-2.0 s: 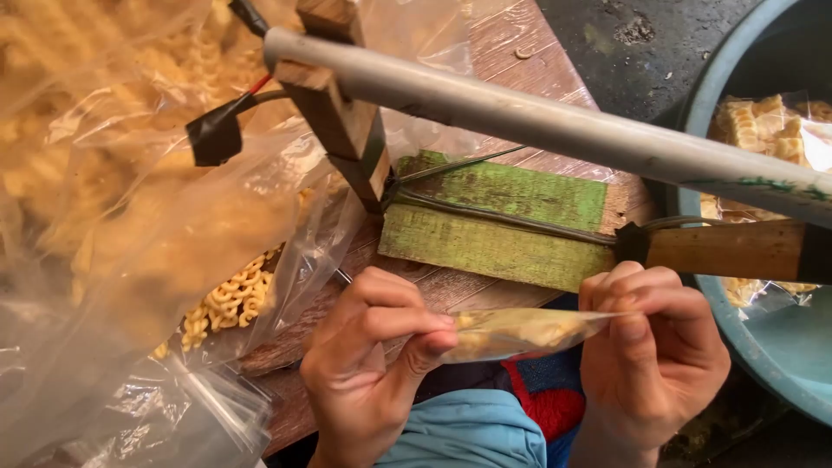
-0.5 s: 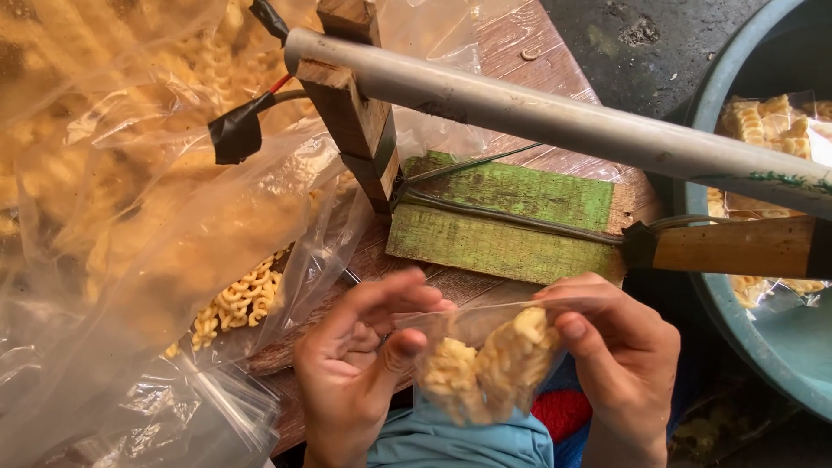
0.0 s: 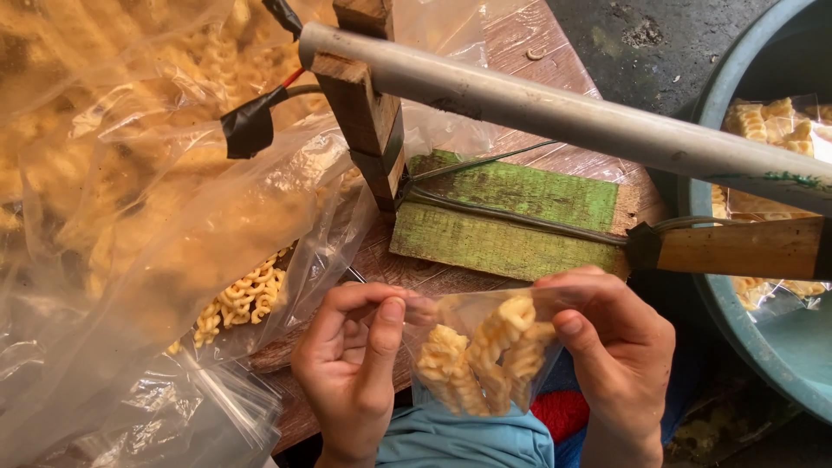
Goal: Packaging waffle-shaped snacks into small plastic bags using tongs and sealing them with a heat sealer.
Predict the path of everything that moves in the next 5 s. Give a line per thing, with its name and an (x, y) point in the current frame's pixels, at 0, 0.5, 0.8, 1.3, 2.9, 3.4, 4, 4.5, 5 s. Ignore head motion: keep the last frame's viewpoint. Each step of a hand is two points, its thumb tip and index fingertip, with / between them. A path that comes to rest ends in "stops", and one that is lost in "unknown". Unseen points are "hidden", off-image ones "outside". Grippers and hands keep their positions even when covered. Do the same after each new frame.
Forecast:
small clear bag filled with snacks: (484, 351) (518, 314) (536, 293) (541, 290) (743, 411) hidden hidden hidden hidden
left hand: (396, 302)/(400, 301) (426, 271)/(427, 263) (429, 242)/(430, 235) (444, 228)/(444, 221) (350, 369)/(361, 343) (319, 424)/(328, 419) outside outside outside
right hand: (564, 311)/(549, 291) (633, 245)/(606, 242) (673, 215)/(645, 213) (685, 217)/(661, 219) outside/(804, 370) (772, 441)/(721, 395) (271, 365)/(252, 334) outside outside

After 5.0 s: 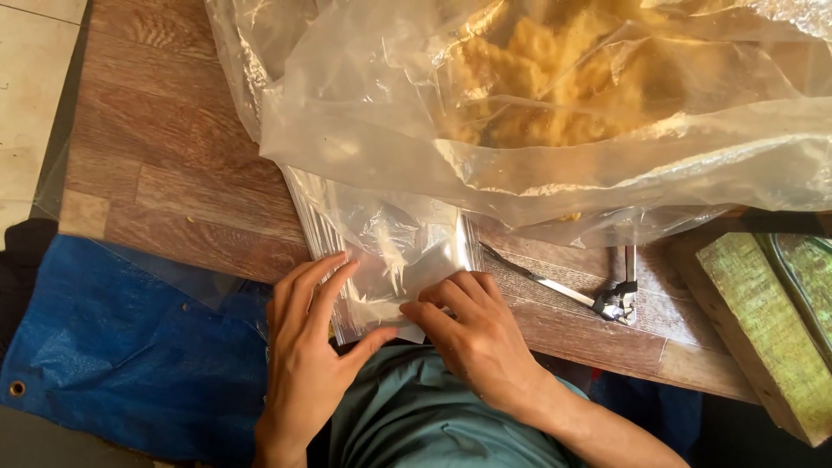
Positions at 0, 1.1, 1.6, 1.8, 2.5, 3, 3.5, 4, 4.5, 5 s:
small clear plastic bag: (397, 276) (562, 311) (566, 306) (561, 320) (562, 325) (532, 359) (521, 358) (532, 359) (536, 355) (542, 346)
metal tongs: (588, 283) (588, 283) (588, 283) (588, 283) (588, 283) (583, 275) (582, 294) (666, 218) hidden hidden
large clear sack of waffle snacks: (546, 91) (546, 91) (546, 91) (546, 91) (546, 91) (546, 91) (546, 91) (546, 91) (681, 19) (608, 1)
left hand: (398, 327)/(359, 261) outside/(540, 410) (570, 344)/(571, 346) (576, 351)/(582, 339) (574, 353)/(588, 350) (516, 331)/(521, 337) (503, 333)/(509, 335) (504, 341)/(512, 342) (503, 337)/(512, 336) (509, 339)/(519, 340)
right hand: (417, 314)/(409, 310) (608, 325)/(636, 334) (574, 330)/(547, 307) (567, 340)/(554, 283) (530, 348)/(547, 282) (559, 295)/(631, 288) (592, 335)/(647, 278) (670, 210)/(678, 244) (662, 138)/(686, 151) (594, 78)/(613, 90)

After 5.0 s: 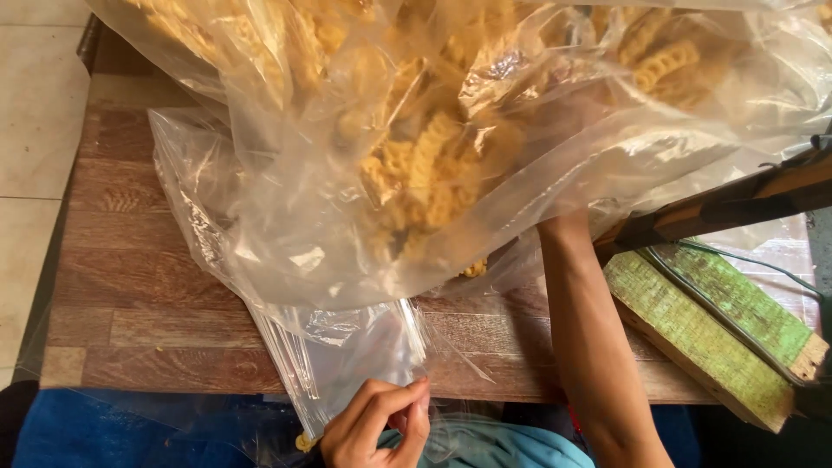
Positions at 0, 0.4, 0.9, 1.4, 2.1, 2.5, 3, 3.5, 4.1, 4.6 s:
small clear plastic bag: (449, 387) (440, 389) (444, 391) (449, 402) (378, 291) (386, 290) (389, 289) (385, 295) (389, 297) (393, 297)
metal tongs: hidden hidden hidden (485, 132) (497, 134) (443, 103) (516, 234) (638, 218) (717, 370) (727, 251)
large clear sack of waffle snacks: (449, 117) (459, 126) (436, 136) (434, 148) (445, 152) (459, 147) (474, 152) stops
left hand: (421, 388)/(429, 386) (412, 390)/(421, 390) (420, 388)/(425, 387) (420, 402)/(422, 404) (353, 234)/(356, 233) (370, 222)/(369, 220) (375, 230)/(374, 229) (372, 234)/(370, 234) stops
right hand: (468, 162)/(484, 168) (457, 154)/(473, 159) (477, 182)/(515, 195) (518, 233)/(568, 252) (513, 158)/(514, 150) (446, 116)/(482, 162) (537, 278)/(544, 208) (625, 260)/(638, 233) (701, 423)/(748, 353) (707, 256)/(740, 233)

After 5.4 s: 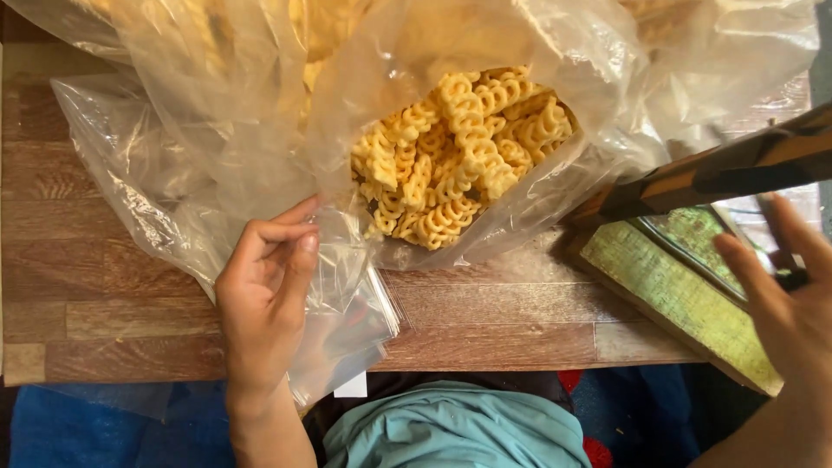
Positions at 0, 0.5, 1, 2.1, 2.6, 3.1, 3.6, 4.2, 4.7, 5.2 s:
small clear plastic bag: (331, 289) (305, 349) (340, 322) (395, 402) (400, 389) (396, 396) (405, 376) (327, 262) (336, 271) (367, 296)
metal tongs: (747, 227) (723, 346) (563, 246) (470, 291) (481, 274) (499, 304) (526, 200) (512, 217) (571, 275) (548, 416)
long yellow waffle snack: hidden hidden hidden hidden hidden hidden hidden hidden (517, 187) (485, 351)
left hand: (312, 239)/(314, 238) (269, 360)/(284, 343) (311, 308)/(315, 309) (383, 389)/(389, 390) (391, 392)/(399, 394) (386, 376)/(395, 375) (360, 386)/(385, 366) (400, 290)/(396, 278) (398, 289)/(396, 277) (415, 297)/(413, 288)
right hand: (721, 239)/(776, 192) (727, 421)/(758, 334) (560, 289)/(599, 216) (482, 331)/(482, 262) (493, 302)/(483, 248) (511, 346)/(512, 261) (522, 242)/(554, 175) (510, 249)/(537, 194) (594, 310)/(583, 269) (594, 419)/(546, 407)

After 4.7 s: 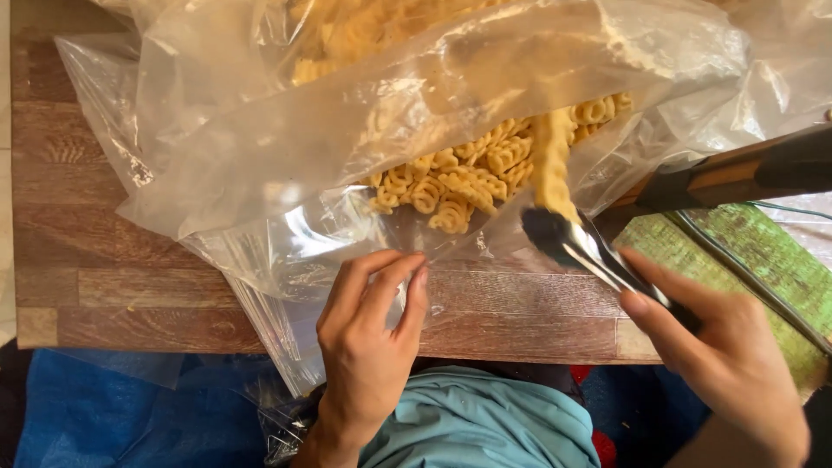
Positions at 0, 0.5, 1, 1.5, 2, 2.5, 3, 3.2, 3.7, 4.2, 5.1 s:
small clear plastic bag: (358, 247) (390, 275) (443, 302) (457, 281) (457, 282) (476, 263) (454, 274) (481, 309) (509, 330) (482, 307) (379, 335)
metal tongs: (605, 264) (566, 407) (569, 413) (585, 352) (586, 375) (603, 361) (565, 329) (584, 351) (566, 367) (553, 381) (508, 181)
long yellow waffle snack: (553, 166) (502, 337) (511, 360) (491, 260) (484, 273) (503, 254) (463, 252) (467, 287) (455, 304) (433, 291) (341, 320)
left hand: (422, 270)/(421, 257) (441, 280)/(440, 269) (494, 349)/(504, 339) (496, 352)/(500, 338) (505, 339)/(500, 325) (434, 372)/(374, 325) (454, 303)/(436, 244) (450, 329)/(471, 267) (482, 339)/(490, 299) (468, 318)/(478, 290) (364, 336)/(385, 301)
right hand: (629, 303)/(618, 258) (616, 415)/(563, 398) (613, 416)/(553, 426) (643, 373)/(586, 354) (620, 424)/(619, 340) (636, 398)/(601, 341) (593, 363)/(565, 317) (626, 390)/(595, 337) (593, 409)/(584, 355) (598, 433)/(584, 355) (490, 187)/(509, 142)

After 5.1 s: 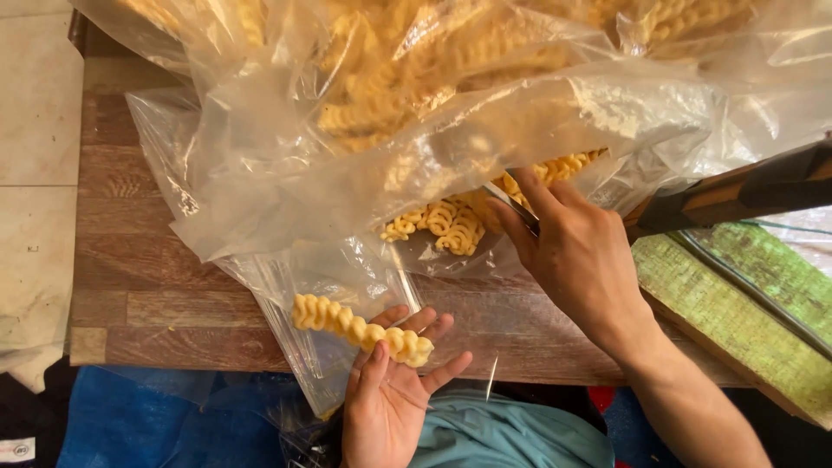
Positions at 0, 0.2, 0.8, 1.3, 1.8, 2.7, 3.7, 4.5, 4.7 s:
small clear plastic bag: (397, 344) (394, 344) (400, 348) (389, 354) (376, 364) (386, 326) (387, 315) (386, 330) (378, 329)
metal tongs: (510, 204) (546, 213) (527, 211) (547, 213) (583, 274) (608, 403) (610, 353) (595, 316) (616, 341)
long yellow waffle snack: (363, 330) (362, 330) (366, 336) (355, 344) (343, 356) (358, 318) (358, 310) (360, 323) (351, 322)
long yellow waffle snack: hidden hidden hidden hidden (545, 201) (561, 331) (556, 298) (545, 263) (556, 289)
left hand: (383, 344)/(402, 314) (381, 343)/(402, 314) (390, 350)/(408, 317) (380, 356)/(400, 318) (367, 365)/(386, 326) (381, 328)/(397, 292) (382, 319)/(398, 286) (385, 333)/(401, 299) (376, 330)/(390, 297)
right hand: (494, 209)/(509, 170) (542, 245)/(562, 187) (521, 234)/(539, 182) (550, 250)/(574, 204) (600, 317)/(599, 264) (651, 424)/(610, 415) (639, 367)/(659, 414) (618, 341)/(626, 383) (645, 371)/(644, 412)

